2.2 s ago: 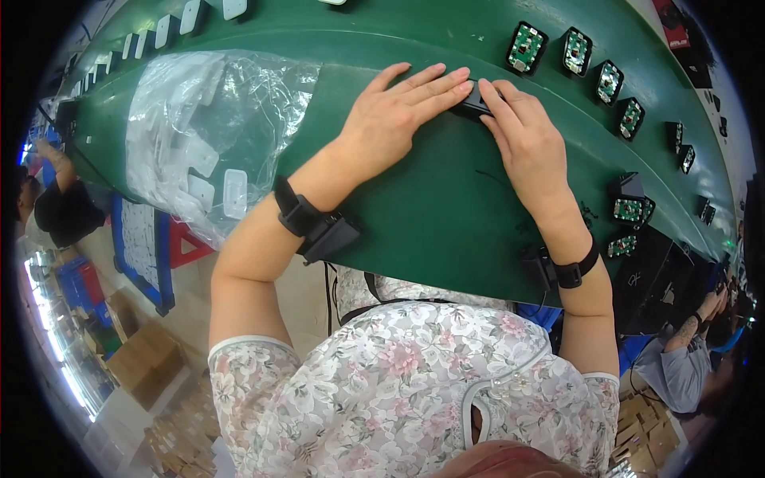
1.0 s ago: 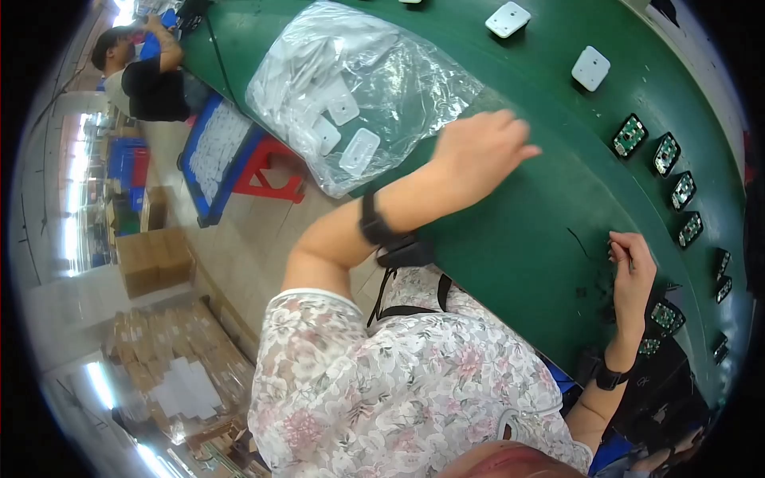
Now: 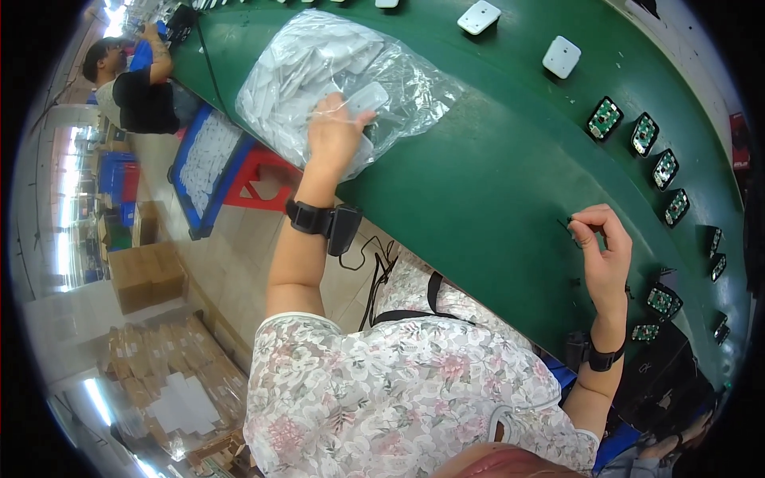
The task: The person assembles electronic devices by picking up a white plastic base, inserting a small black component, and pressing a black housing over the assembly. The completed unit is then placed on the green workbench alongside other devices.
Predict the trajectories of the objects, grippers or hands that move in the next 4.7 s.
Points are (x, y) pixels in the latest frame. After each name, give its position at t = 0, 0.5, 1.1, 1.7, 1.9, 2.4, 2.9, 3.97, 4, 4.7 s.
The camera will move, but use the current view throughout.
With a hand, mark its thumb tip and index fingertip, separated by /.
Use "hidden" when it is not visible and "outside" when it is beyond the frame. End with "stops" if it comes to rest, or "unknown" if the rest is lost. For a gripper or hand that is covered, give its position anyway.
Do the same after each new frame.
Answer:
white plastic base: (365, 100) (431, 175) (586, 236) (586, 217) (585, 220) (581, 216) (568, 215) (551, 185) stops
small black component: (569, 223) (569, 217) (594, 224) (588, 221) (582, 217) (576, 222) (561, 214) (550, 187) stops
left hand: (369, 113)/(342, 99) (412, 175)/(421, 161) (586, 226)/(594, 222) (577, 221)/(584, 194) (575, 222)/(579, 196) (572, 221)/(565, 210) (558, 208)/(552, 197) (543, 181)/(532, 174) stops
right hand: (577, 222)/(579, 221) (579, 215)/(578, 214) (601, 225)/(599, 224) (592, 234)/(594, 235) (587, 231)/(590, 234) (583, 227)/(591, 225) (564, 222)/(581, 218) (557, 204)/(565, 196) stops

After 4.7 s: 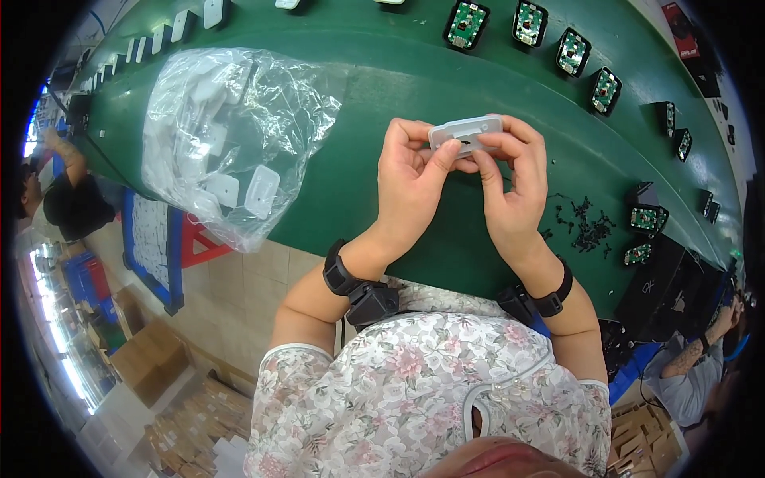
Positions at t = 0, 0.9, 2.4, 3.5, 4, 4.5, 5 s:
white plastic base: (465, 134) (418, 117) hidden hidden (391, 12) outside outside
small black component: (464, 141) (418, 109) hidden hidden hidden hidden hidden
black housing with green circuit board: (466, 24) (464, 28) (438, 129) (426, 140) (395, 27) (405, 12) (401, 3)
black housing with green circuit board: (530, 24) (530, 24) (530, 24) (530, 24) (530, 24) (530, 24) outside
black housing with green circuit board: (573, 51) (573, 51) (573, 51) (573, 51) (573, 51) (573, 51) (507, 26)
black housing with green circuit board: (605, 91) (605, 91) (605, 91) (605, 91) (605, 91) (577, 74) (546, 58)
left hand: (454, 140)/(437, 133) (405, 84)/(405, 84) (392, 146)/(432, 112) (409, 150)/(420, 110) (380, 16)/(376, 20) (391, 6)/(367, 12) (511, 31)/outside
right hand: (476, 152)/(483, 140) (459, 4)/outside (454, 139)/(441, 108) (436, 141)/(427, 113) (497, 60)/(487, 49) (522, 21)/(522, 13) (531, 61)/(554, 25)

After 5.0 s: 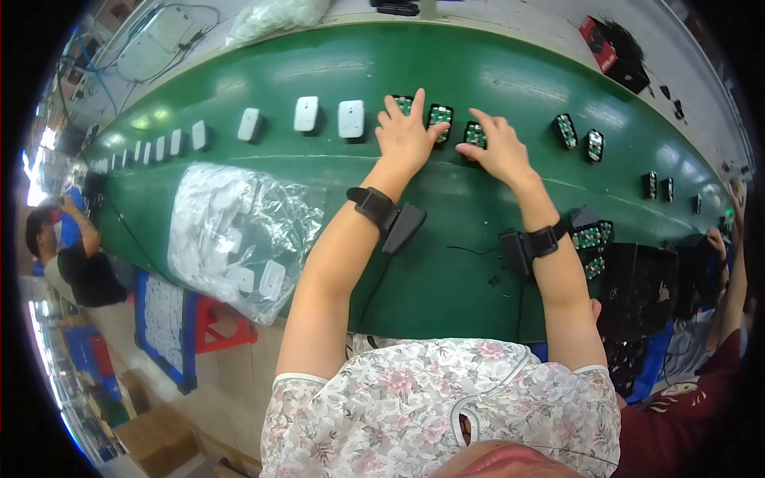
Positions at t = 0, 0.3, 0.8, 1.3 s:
black housing with green circuit board: (403, 109) (411, 101) (514, 161) (532, 190)
black housing with green circuit board: (440, 123) (436, 119) (517, 189) (539, 214)
black housing with green circuit board: (476, 139) (464, 129) (548, 194) (564, 205)
left hand: (444, 126)/(421, 92) (446, 131)/(428, 104) (513, 200)/(518, 169) (513, 219)/(522, 170)
right hand: (463, 146)/(477, 108) (455, 145)/(464, 106) (545, 211)/(551, 173) (551, 243)/(564, 217)

